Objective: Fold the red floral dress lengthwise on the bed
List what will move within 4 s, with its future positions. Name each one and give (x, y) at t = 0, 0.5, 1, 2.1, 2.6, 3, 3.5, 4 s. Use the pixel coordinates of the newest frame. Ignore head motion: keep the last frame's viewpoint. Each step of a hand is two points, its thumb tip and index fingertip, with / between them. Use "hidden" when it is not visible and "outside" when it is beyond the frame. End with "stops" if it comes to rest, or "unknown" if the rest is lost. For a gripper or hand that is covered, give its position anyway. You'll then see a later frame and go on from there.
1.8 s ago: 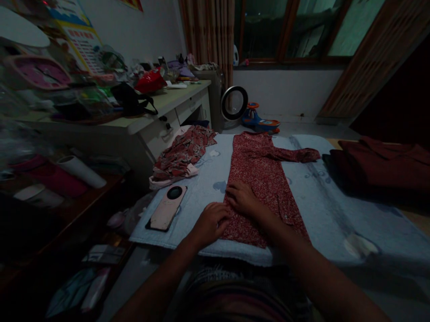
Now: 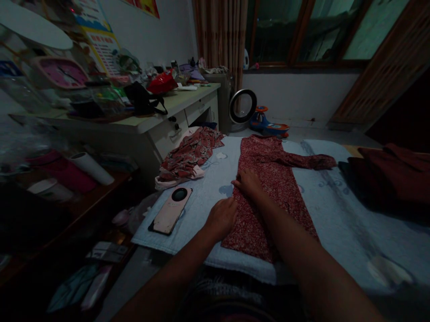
left hand: (235, 212)/(238, 211) (236, 203)/(238, 202) (236, 199)/(239, 199) (236, 198)/(243, 192) (229, 194)/(236, 184) (230, 194)/(239, 186) (237, 199)/(238, 187) (237, 200)/(243, 192)
right hand: (233, 182)/(238, 177) (235, 178)/(238, 178) (234, 181)/(238, 178) (237, 174)/(238, 171) (237, 192)/(233, 186) (236, 214)/(230, 201) (235, 240)/(226, 226) (242, 239)/(232, 231)

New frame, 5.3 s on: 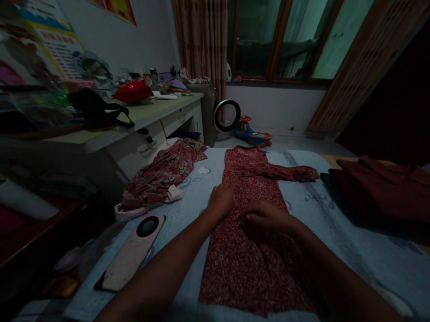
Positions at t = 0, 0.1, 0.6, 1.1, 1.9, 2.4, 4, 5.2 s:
red floral dress: (254, 209) (253, 209) (250, 204) (250, 199) (252, 198) stops
left hand: (232, 194)/(233, 193) (233, 190)/(234, 186) (234, 194)/(230, 183) (234, 191)/(232, 184) (228, 177)/(229, 175) (228, 172)/(229, 167) (225, 173)/(229, 167) (229, 163)/(230, 160)
right hand: (249, 216)/(241, 221) (246, 199)/(238, 202) (229, 170)/(225, 172) (225, 174)/(225, 165) (232, 168)/(227, 164) (232, 167)/(227, 164) (232, 156)/(231, 159) (223, 196)/(220, 185)

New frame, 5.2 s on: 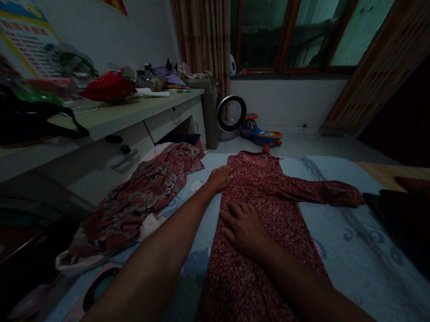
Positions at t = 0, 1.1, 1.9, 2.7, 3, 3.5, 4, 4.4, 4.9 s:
left hand: (232, 176)/(234, 170) (232, 178)/(236, 173) (234, 172)/(234, 166) (232, 180)/(235, 173) (232, 199)/(235, 190) (238, 210)/(237, 195) (229, 199)/(234, 192) (230, 190)/(232, 181) (231, 178)/(234, 172)
right hand: (222, 229)/(219, 212) (223, 229)/(219, 211) (222, 229)/(219, 211) (224, 227)/(221, 210) (242, 212)/(237, 207) (245, 210)/(242, 201) (237, 220)/(228, 214) (231, 231)/(224, 225) (231, 231)/(224, 225)

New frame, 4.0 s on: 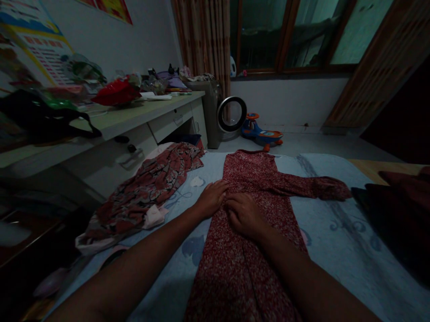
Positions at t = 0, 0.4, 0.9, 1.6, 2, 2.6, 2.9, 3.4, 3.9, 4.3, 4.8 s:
left hand: (225, 194)/(230, 187) (226, 186)/(229, 178) (228, 175)/(231, 169) (228, 191)/(229, 181) (228, 181)/(230, 173) (229, 171)/(231, 165) (230, 168)/(231, 163) (232, 164)/(230, 161) stops
right hand: (231, 211)/(223, 206) (225, 221)/(219, 216) stops

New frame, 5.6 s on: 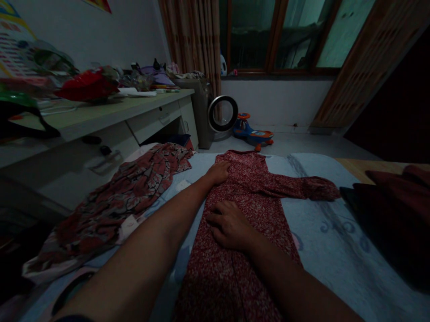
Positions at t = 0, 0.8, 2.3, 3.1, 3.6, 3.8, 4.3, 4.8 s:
left hand: (227, 172)/(232, 166) (223, 167)/(223, 163) (219, 164)/(221, 158) (217, 180)/(221, 176) (213, 188)/(219, 181) (214, 184)/(219, 178) (219, 172)/(220, 169) (220, 167)/(221, 164)

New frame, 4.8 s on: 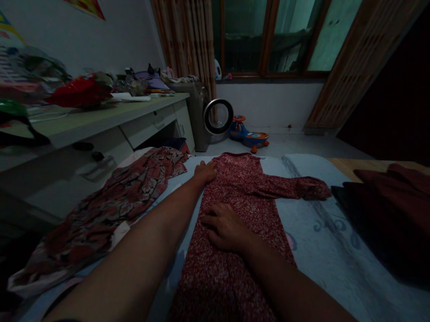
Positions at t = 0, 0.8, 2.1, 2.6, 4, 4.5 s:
red floral dress: (239, 220) (240, 224) (241, 230) (241, 233) (241, 255) (240, 263)
left hand: (216, 170)/(217, 167) (210, 199)/(215, 192) (202, 213)/(210, 202) (202, 232)/(210, 221) outside/(201, 298) outside
right hand: (208, 232)/(202, 225) (209, 232)/(201, 226) (211, 227)/(201, 220) (215, 215)/(211, 215) (202, 217)/(202, 213) (188, 251)/(200, 224)

